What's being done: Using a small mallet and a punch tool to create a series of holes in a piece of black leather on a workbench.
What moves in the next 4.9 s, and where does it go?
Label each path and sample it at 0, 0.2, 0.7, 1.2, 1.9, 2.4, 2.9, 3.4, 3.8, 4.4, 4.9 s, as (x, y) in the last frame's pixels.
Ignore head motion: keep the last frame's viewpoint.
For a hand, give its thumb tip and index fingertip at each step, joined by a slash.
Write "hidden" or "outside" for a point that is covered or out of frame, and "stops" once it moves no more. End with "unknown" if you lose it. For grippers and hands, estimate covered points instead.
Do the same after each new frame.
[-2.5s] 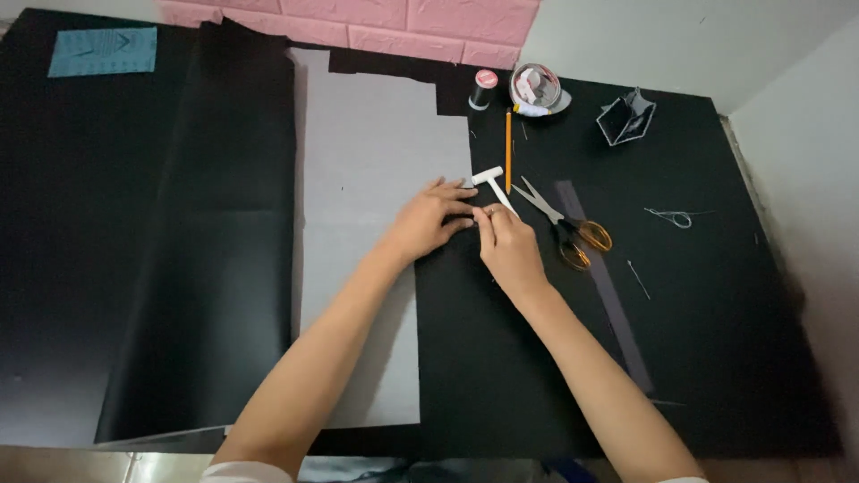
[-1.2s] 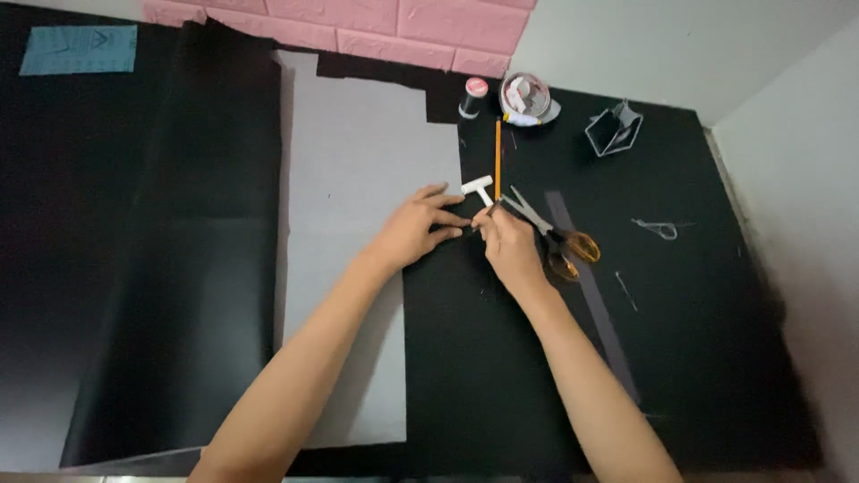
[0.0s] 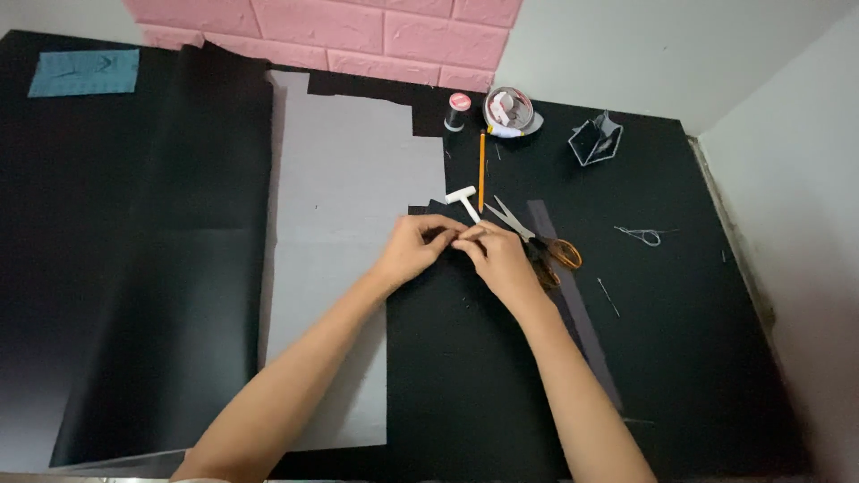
small white mallet: (472, 212) (472, 212) (472, 212) (472, 212) (472, 212) (472, 212) (472, 212) (504, 193) (470, 215) stops
metal punch tool: (472, 233) (471, 222) (472, 220) (466, 226) (462, 226) (468, 216) (470, 223) (442, 204) stops
small black leather piece: (439, 217) (442, 222) (428, 226) (421, 226) (412, 231) (419, 207) stops
left hand: (451, 232)/(468, 226) (434, 226)/(458, 215) (429, 234)/(439, 230) (429, 237)/(437, 230) (426, 240)/(435, 231) (477, 219)/(481, 212) (474, 231)/(474, 221) (447, 219)/(443, 212) stops
right hand: (452, 240)/(458, 247) (453, 233)/(459, 242) (456, 230)/(458, 240) (445, 233)/(458, 248) (447, 231)/(460, 248) (460, 239)/(459, 244) (488, 242)/(499, 240) (509, 231)/(503, 227) (480, 248)/(477, 252) (489, 249)/(472, 259) (492, 248)/(480, 262)

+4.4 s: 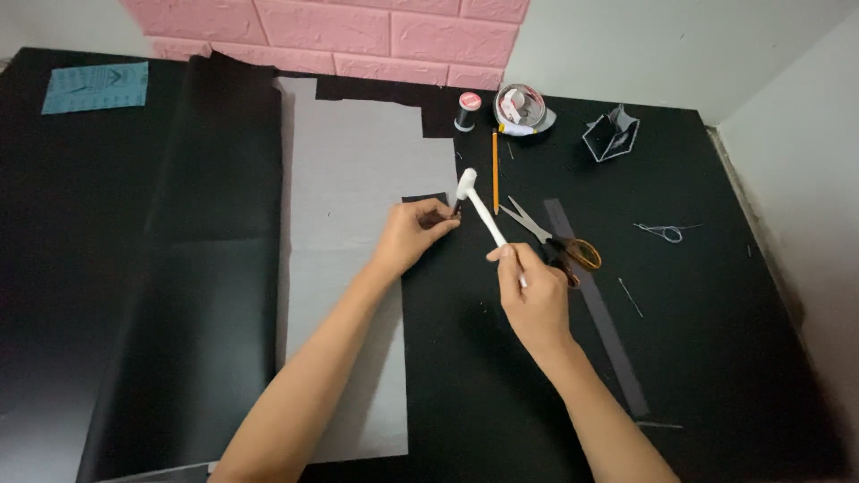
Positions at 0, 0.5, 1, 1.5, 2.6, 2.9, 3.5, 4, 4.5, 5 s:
metal punch tool: (456, 209) (455, 209) (455, 209) (455, 210) (456, 209) (454, 211) (457, 209) (467, 226) (459, 224) (470, 224)
small black leather piece: (429, 205) (429, 205) (429, 205) (429, 205) (429, 205) (429, 205) (447, 213) (448, 234) (434, 238) (413, 241)
left hand: (460, 224)/(456, 216) (457, 222)/(453, 215) (460, 224)/(456, 217) (460, 222)/(456, 215) (459, 222)/(455, 215) (459, 223)/(454, 216) (461, 227)/(457, 223) (472, 244)/(471, 236) (453, 235)/(463, 233) (456, 240)/(464, 228)
right hand: (505, 253)/(488, 263) (508, 252)/(496, 266) (504, 250)/(494, 265) (505, 253)/(494, 268) (500, 254)/(497, 261) (494, 254)/(495, 265) (503, 249)/(510, 256) (502, 245)/(511, 244) (463, 218)/(474, 233) (458, 225)/(467, 244)

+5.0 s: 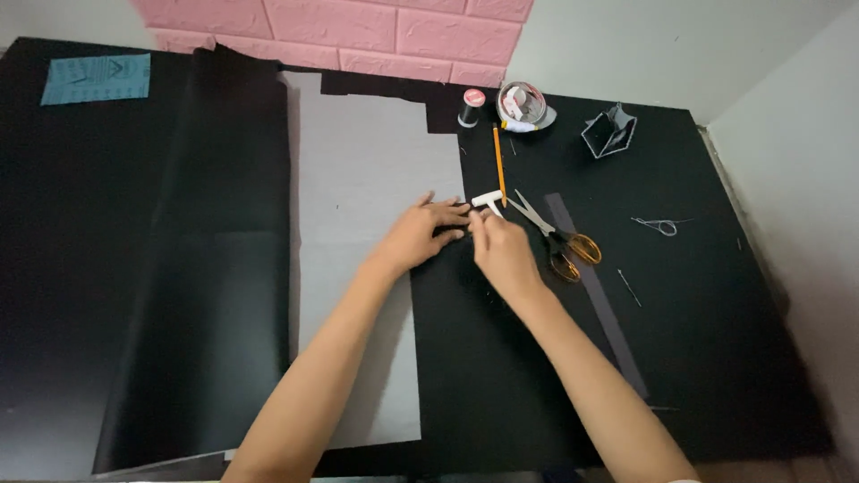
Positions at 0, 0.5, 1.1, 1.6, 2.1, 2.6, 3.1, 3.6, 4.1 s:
left hand: (465, 233)/(472, 222) (460, 232)/(460, 220) (456, 225)/(475, 207) (455, 222)/(441, 199) (455, 243)/(451, 202) (454, 243)/(451, 204) (453, 235)/(451, 204) (450, 222)/(455, 205) (481, 228)/(477, 219)
right hand: (468, 218)/(476, 237) (469, 210)/(471, 229) (477, 213)/(474, 228) (460, 222)/(462, 236) (458, 226)/(462, 237) (457, 226)/(458, 239) stops

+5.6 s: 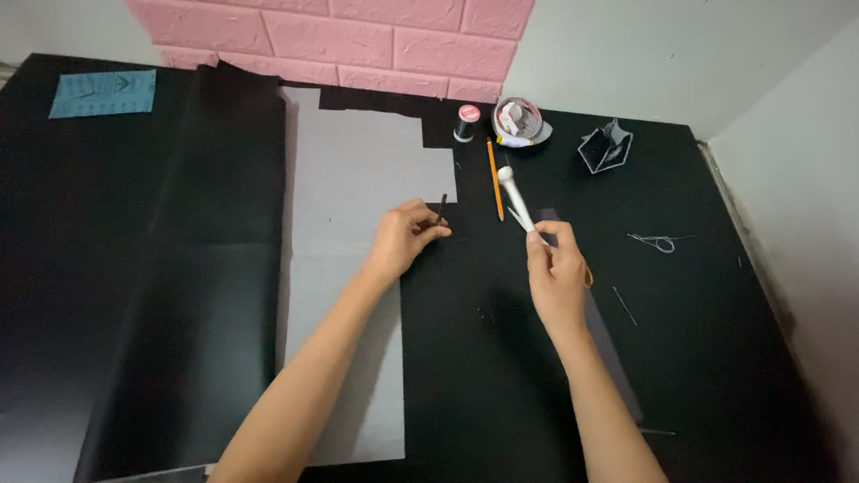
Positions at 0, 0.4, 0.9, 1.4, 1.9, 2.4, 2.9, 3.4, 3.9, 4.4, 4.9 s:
small white mallet: (519, 208) (509, 211) (473, 224) (475, 225) (486, 224) (482, 225) (477, 230) (474, 235) (483, 227) (472, 232) (483, 226)
right hand: (531, 237)/(532, 236) (516, 248)/(502, 247) (484, 257)/(479, 258) (484, 255)/(479, 261) (501, 256)/(482, 269) (500, 258)/(484, 269) (494, 254)/(485, 266) (490, 258)/(485, 270) (494, 252)/(488, 266) (486, 262)/(484, 276) (502, 255)/(484, 273)

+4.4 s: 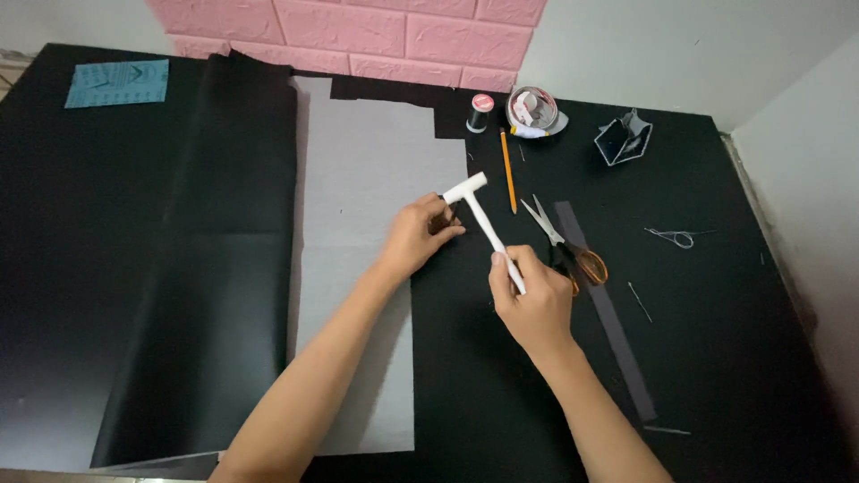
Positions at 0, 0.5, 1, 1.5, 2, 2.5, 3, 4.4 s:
small white mallet: (486, 224) (498, 219) (485, 230) (497, 218) (511, 207) (503, 227) (483, 210) (483, 210)
metal punch tool: (450, 213) (453, 213) (454, 215) (454, 214) (455, 211) (444, 198) (441, 216) (471, 227)
right hand: (500, 255)/(497, 269) (516, 249)/(498, 266) (509, 252)/(493, 275) (515, 250)/(501, 272) (520, 238)/(513, 245) (505, 243)/(516, 256) (441, 223)/(464, 201) (467, 223)/(461, 231)

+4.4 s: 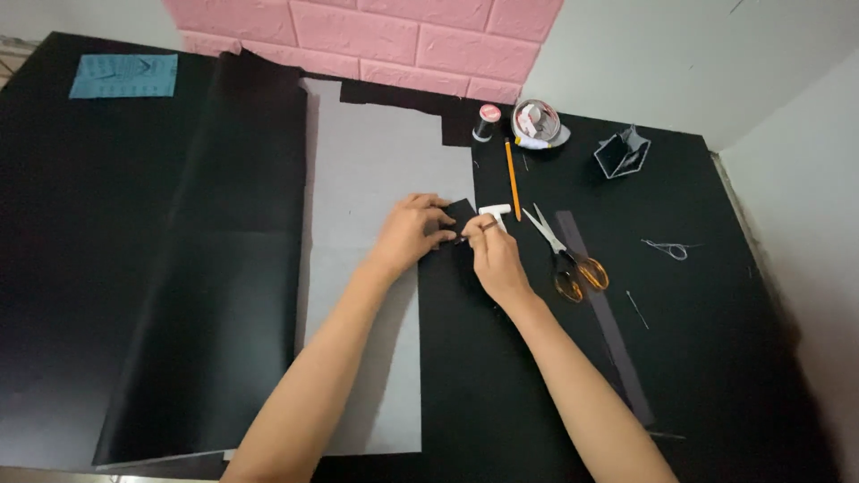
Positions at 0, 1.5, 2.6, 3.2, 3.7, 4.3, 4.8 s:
metal punch tool: (478, 231) (472, 212) (470, 216) (472, 217) (465, 220) (468, 213) (466, 241)
small black leather piece: (458, 217) (454, 220) (452, 221) (455, 221) (453, 222) (459, 239) (459, 239)
left hand: (451, 234)/(451, 225) (452, 227)/(450, 211) (451, 229)/(450, 212) (453, 228)/(450, 212) (448, 222)/(450, 209) (478, 205)/(478, 193) (464, 227)/(462, 217)
right hand: (475, 227)/(468, 235) (462, 215)/(467, 231) (463, 218)/(463, 233) (467, 217)/(463, 231) (451, 224)/(473, 241) (467, 223)/(471, 234) (502, 267)/(522, 253)

